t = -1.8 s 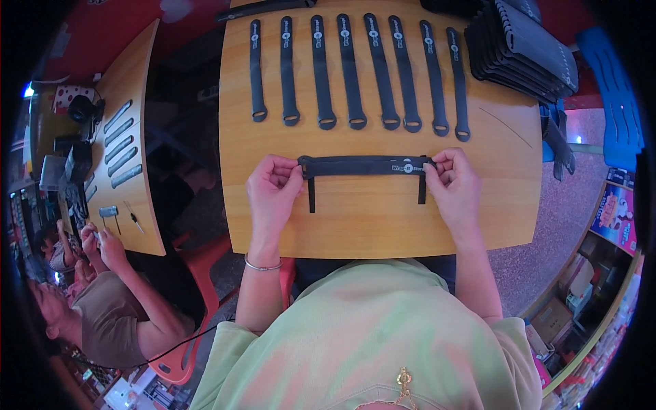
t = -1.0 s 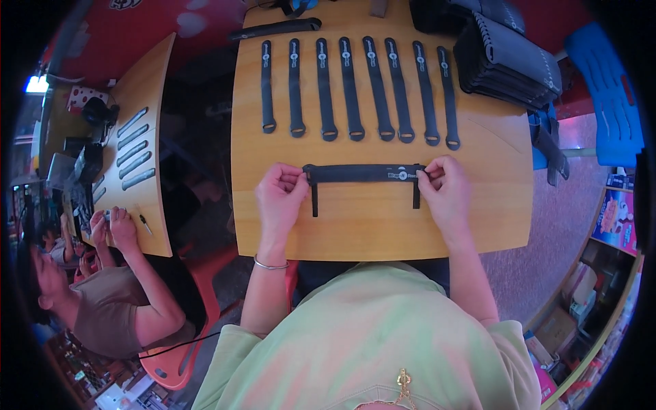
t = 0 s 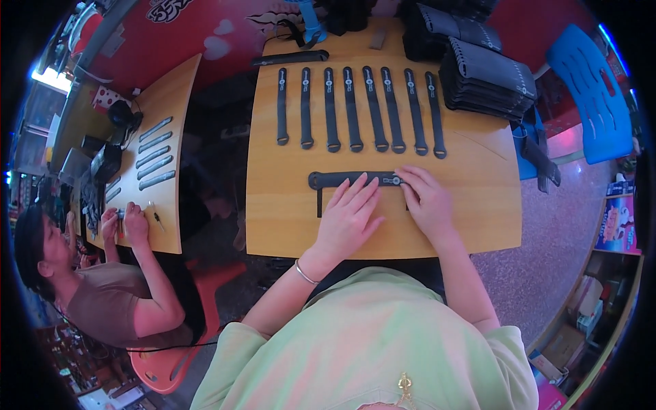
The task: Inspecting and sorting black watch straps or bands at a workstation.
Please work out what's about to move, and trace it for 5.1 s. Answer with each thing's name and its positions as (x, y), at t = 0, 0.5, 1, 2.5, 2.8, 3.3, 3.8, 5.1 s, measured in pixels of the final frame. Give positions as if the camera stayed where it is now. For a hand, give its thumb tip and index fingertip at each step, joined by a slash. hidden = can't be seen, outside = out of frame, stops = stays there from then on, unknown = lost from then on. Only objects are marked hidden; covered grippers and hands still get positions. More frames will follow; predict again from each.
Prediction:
black strap with white logo: (281, 107) (281, 107) (281, 107) (281, 107) (281, 107) (281, 107) (281, 107) (366, 234)
left hand: (383, 215)/(382, 188) (382, 214)/(379, 184) (386, 215)/(381, 183) (324, 329)/(295, 280) outside/(272, 359) (257, 378)/(262, 343) (272, 159)/(276, 164) (326, 231)/(332, 223)
right hand: (410, 182)/(406, 171) (406, 186)/(405, 168) (405, 187)/(404, 173) (408, 185)/(409, 174) (409, 184)/(413, 173) (409, 186)/(412, 175) (412, 185)/(415, 171) (400, 221)/(395, 181)

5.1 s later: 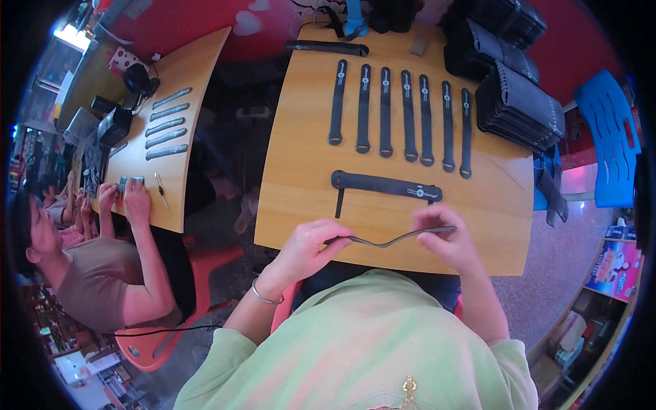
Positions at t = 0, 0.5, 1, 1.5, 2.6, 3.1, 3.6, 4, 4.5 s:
black strap with white logo: (387, 244) (385, 202) (390, 184) (386, 180) (389, 178) stops
left hand: (344, 234)/(352, 227) (340, 203)/(344, 194) (335, 187)/(335, 180) stops
right hand: (421, 235)/(422, 195) (437, 220)/(432, 213) (442, 207)/(444, 199) (442, 200)/(441, 193) (438, 200)/(445, 189) stops

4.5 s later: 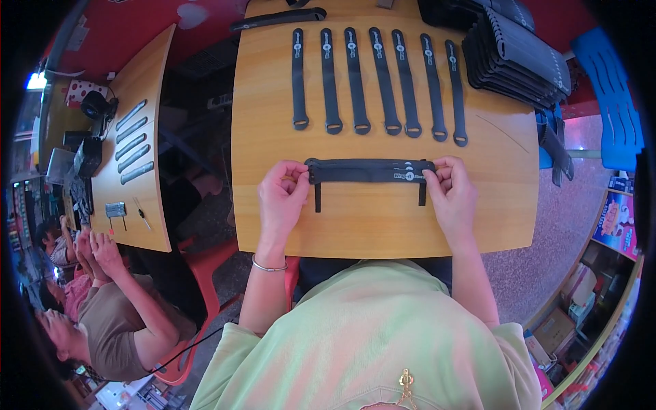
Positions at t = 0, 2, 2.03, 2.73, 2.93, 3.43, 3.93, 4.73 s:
left hand: (307, 173)/(308, 169) (386, 180)/(387, 170) (386, 180)/(387, 170) (387, 180)/(388, 170) (387, 181)/(389, 171) (380, 185)/(386, 172) (348, 181)/(352, 172) (377, 197)/(378, 174)

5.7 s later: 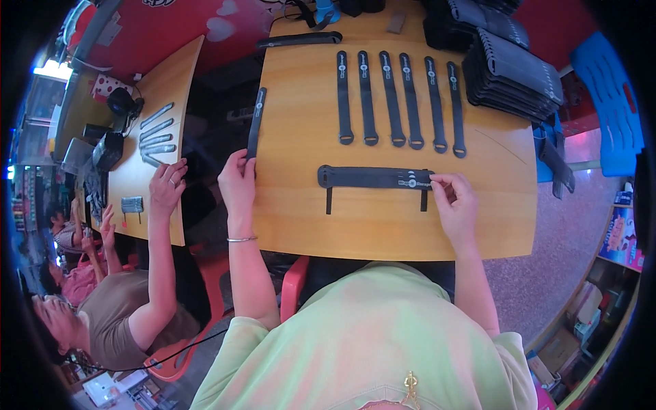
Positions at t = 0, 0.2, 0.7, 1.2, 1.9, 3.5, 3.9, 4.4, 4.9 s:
black strap with white logo: (255, 125) (244, 133) (374, 208) (375, 191) stops
left hand: (255, 156)/(249, 150) (244, 164)/(241, 154) (329, 214)/(334, 204) (325, 189)/(324, 181) (322, 183)/(319, 182) stops
right hand: (438, 182)/(438, 176) (435, 184)/(434, 169) (424, 196)/(424, 177) (435, 198)/(435, 188) (435, 190)/(439, 184) (433, 186)/(443, 185) stops

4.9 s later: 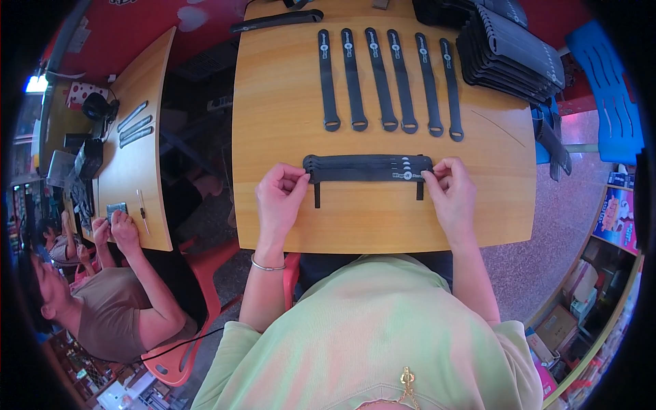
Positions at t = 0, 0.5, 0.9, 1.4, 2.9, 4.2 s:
black strap with white logo: (327, 80) (327, 80) (327, 80) (327, 80) (220, 140) (368, 186)
right hand: (429, 171)/(441, 168) (430, 171)/(439, 167) (431, 171)/(437, 168) (428, 173)/(433, 170) (429, 174)/(432, 172) (434, 186)/(428, 177)

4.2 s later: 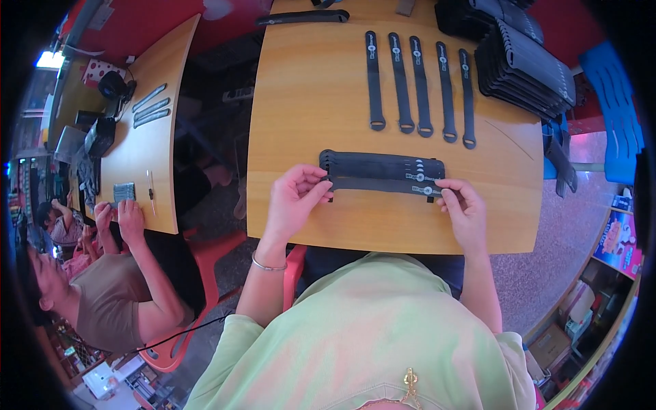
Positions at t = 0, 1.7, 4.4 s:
right hand: (445, 190)/(439, 180) (440, 185)/(443, 178) (437, 180)/(450, 180)

